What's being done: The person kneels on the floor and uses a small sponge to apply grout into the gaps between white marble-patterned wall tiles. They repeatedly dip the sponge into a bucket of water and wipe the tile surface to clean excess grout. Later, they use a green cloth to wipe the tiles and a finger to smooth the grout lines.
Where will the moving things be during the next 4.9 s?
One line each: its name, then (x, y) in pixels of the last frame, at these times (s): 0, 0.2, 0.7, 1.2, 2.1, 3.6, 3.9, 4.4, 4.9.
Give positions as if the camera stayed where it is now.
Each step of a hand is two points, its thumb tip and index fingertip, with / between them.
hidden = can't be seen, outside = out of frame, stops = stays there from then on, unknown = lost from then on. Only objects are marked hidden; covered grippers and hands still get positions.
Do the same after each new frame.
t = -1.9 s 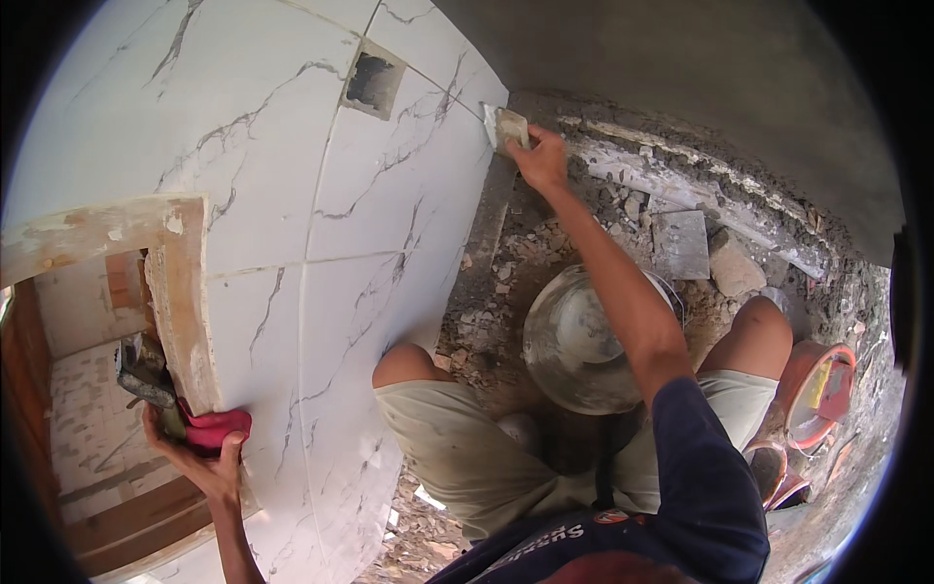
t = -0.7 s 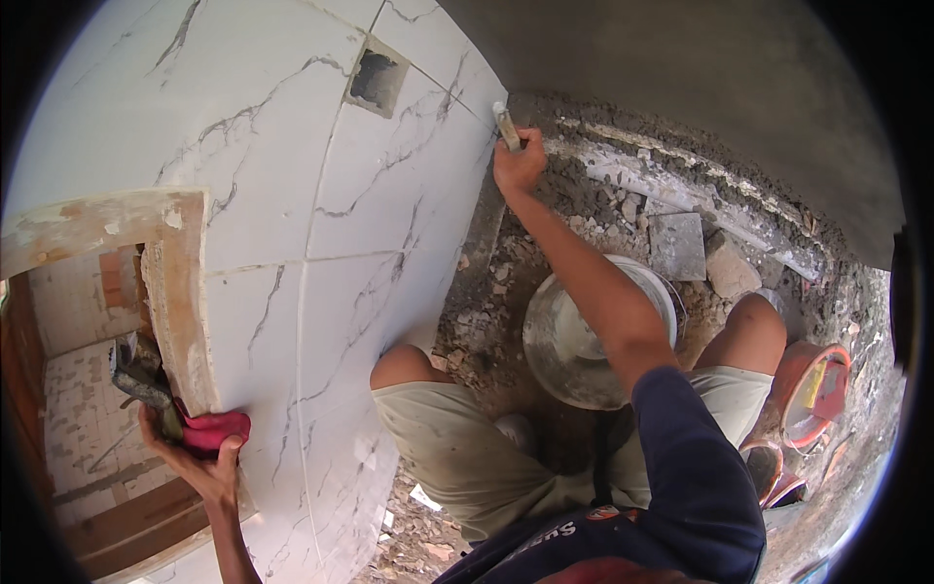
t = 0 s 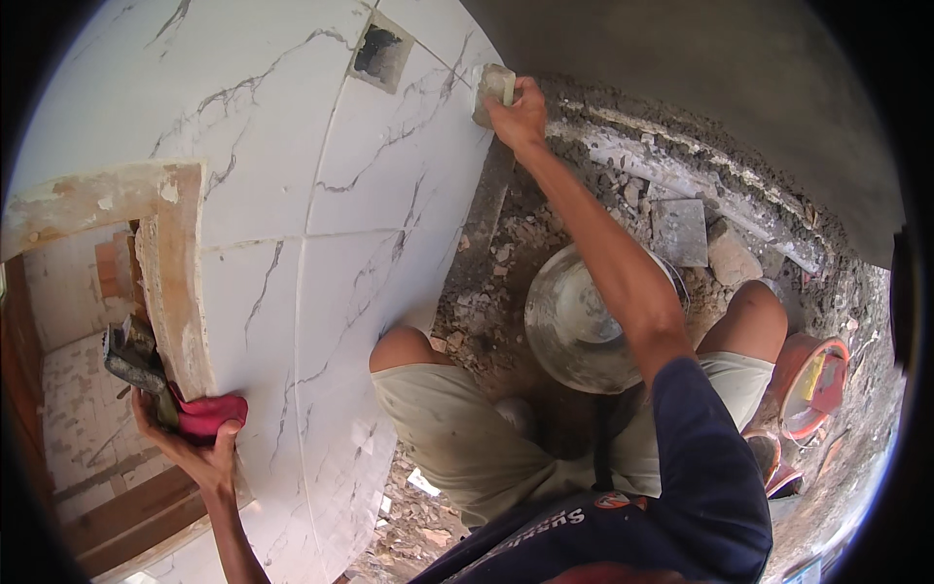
small beige grout sponge: (493, 93) (508, 86) (526, 115) (527, 110) (478, 137) (592, 311) (598, 313) (544, 202) (483, 121)
left hand: (238, 425)/(132, 392) (239, 423)/(132, 391) (237, 415)/(129, 379) (235, 420)/(130, 384) (241, 430)/(130, 392) (221, 395)/(125, 378) (220, 396)/(125, 379) (237, 408)/(126, 377) (245, 413)/(134, 376)
right hand: (486, 100)/(506, 92) (504, 102)/(520, 91) (517, 117)/(536, 110) (524, 107)/(545, 101) (478, 149)/(490, 136) (604, 306)/(590, 301) (617, 318)/(600, 309) (559, 211)/(548, 186) (477, 141)/(490, 122)

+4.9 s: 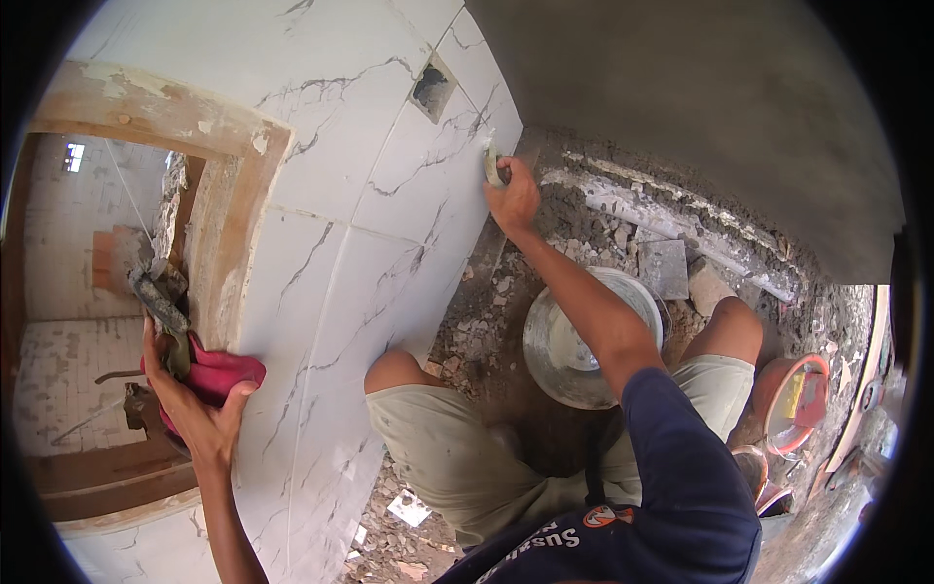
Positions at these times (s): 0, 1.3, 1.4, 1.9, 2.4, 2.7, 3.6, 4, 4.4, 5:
small beige grout sponge: (493, 166) (514, 130) (495, 125) (480, 170) (482, 120) (475, 143) (467, 145) (483, 95) (476, 114) (472, 93)
right hand: (486, 183)/(499, 168) (506, 133)/(529, 129) (484, 128)/(509, 121) (478, 183)/(488, 163) (479, 117)/(493, 105) (474, 159)/(483, 139) (470, 161)/(478, 138) (470, 92)/(497, 87) (476, 124)/(492, 105) (470, 89)/(492, 80)

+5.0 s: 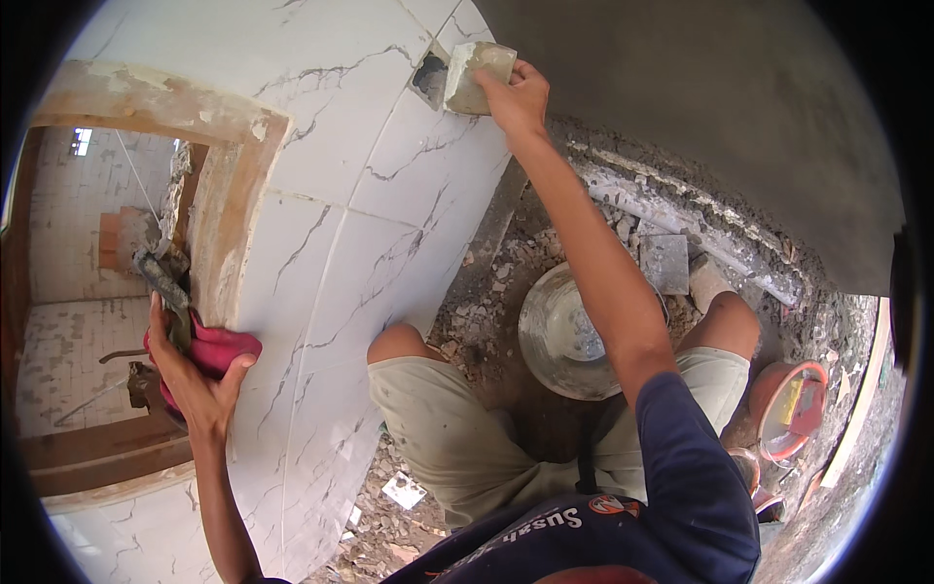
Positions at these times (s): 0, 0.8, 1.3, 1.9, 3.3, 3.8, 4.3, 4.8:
small beige grout sponge: (477, 77) (541, 146) (579, 316) (577, 333) (478, 15) (484, 7) (485, 26) (482, 5)
left hand: (255, 357)/(152, 298) (255, 354)/(140, 307) (240, 343)/(135, 307) (238, 339)/(136, 305) (262, 348)/(158, 297) stops
right hand: (475, 74)/(498, 66) (541, 147)/(549, 119) (592, 330)/(584, 308) (590, 335)/(579, 326) (461, 23)/(483, 14) (481, 23)/(495, 10) (475, 24)/(498, 22) (473, 20)/(493, 12)

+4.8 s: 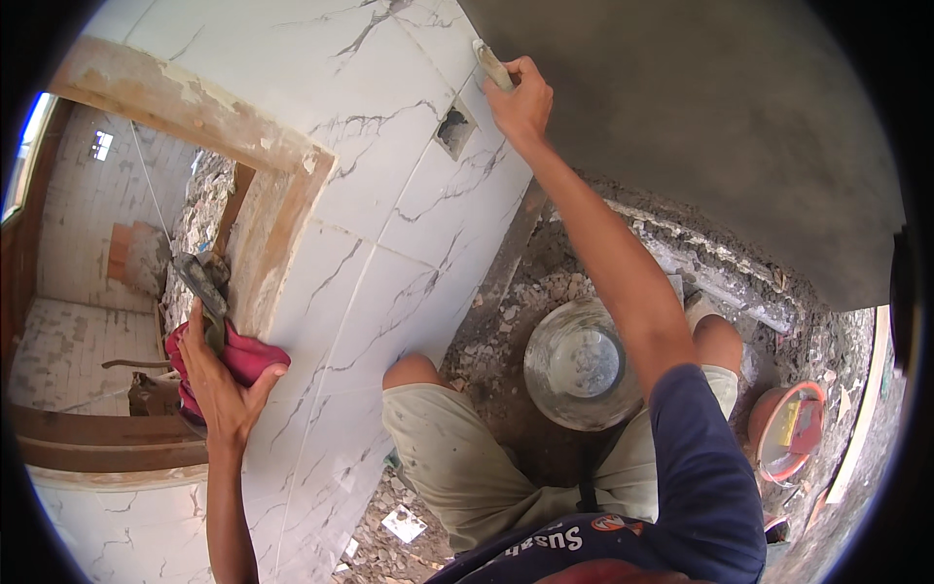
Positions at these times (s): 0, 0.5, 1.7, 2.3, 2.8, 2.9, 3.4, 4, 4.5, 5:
small beige grout sponge: (493, 67) (495, 95) (486, 111) (478, 122) (472, 89) (465, 108) (480, 86) (477, 82) (503, 83) (500, 95)
right hand: (486, 82)/(502, 74) (488, 90)/(506, 89) (483, 121)/(494, 107) (483, 137)/(488, 124) (469, 98)/(483, 89) (468, 117)/(481, 106) (468, 80)/(489, 77) (470, 65)/(490, 69) (497, 66)/(514, 73) (494, 88)/(514, 83)

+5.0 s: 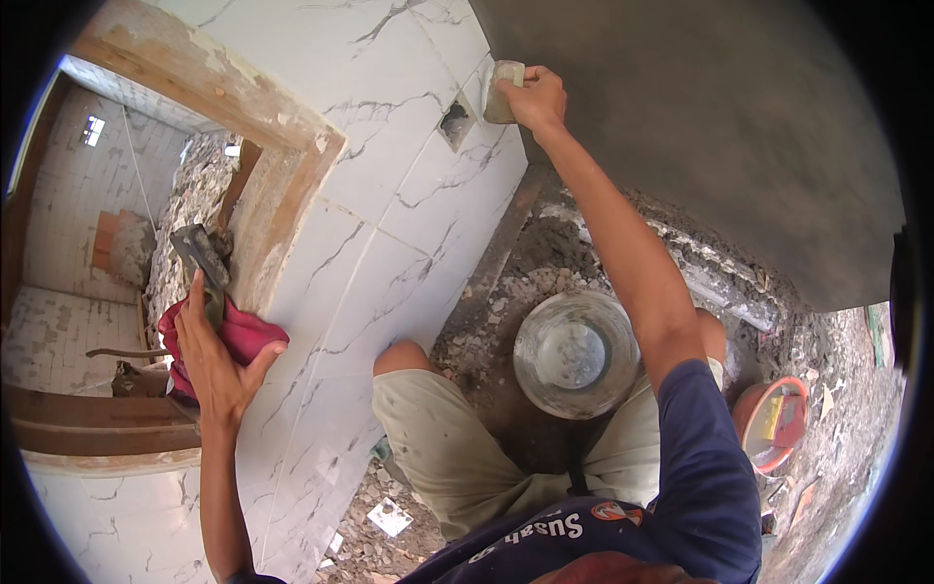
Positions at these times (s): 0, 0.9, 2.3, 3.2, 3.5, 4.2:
small beige grout sponge: (502, 91) (524, 142) (554, 362) (542, 152) (508, 86) (499, 72)
left hand: (287, 344)/(195, 276) (284, 348)/(190, 278) (265, 331)/(188, 272) (283, 340)/(193, 274) stops
right hand: (497, 84)/(516, 81) (526, 144)/(538, 133) (566, 356)/(560, 354) (550, 150)/(547, 132) (509, 79)/(518, 75) (492, 64)/(502, 62)

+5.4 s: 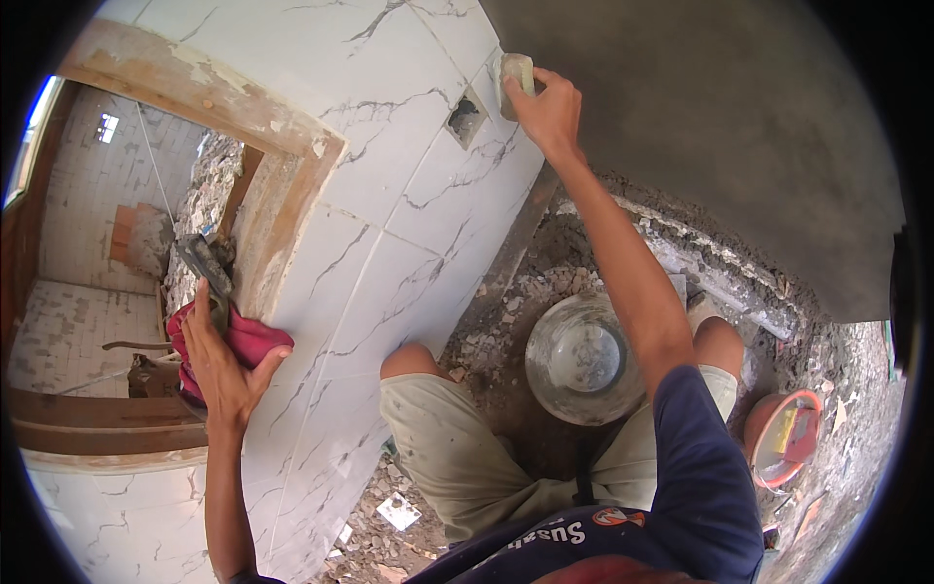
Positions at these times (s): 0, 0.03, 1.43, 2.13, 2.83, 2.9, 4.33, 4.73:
small beige grout sponge: (515, 85) (515, 86) (511, 89) (499, 80) (517, 63) (514, 57) (586, 324) (568, 359)
left hand: (293, 347)/(200, 282) (293, 347)/(199, 283) (292, 346)/(199, 282) (294, 343)/(201, 278) (291, 352)/(201, 289) (292, 353)/(201, 290) (279, 343)/(196, 284) (278, 331)/(198, 273)
right hand: (512, 80)/(525, 73) (510, 83)/(523, 77) (509, 101)/(512, 77) (495, 93)/(501, 75) (507, 60)/(520, 55) (503, 58)/(515, 54) (589, 332)/(581, 318) (582, 360)/(582, 357)

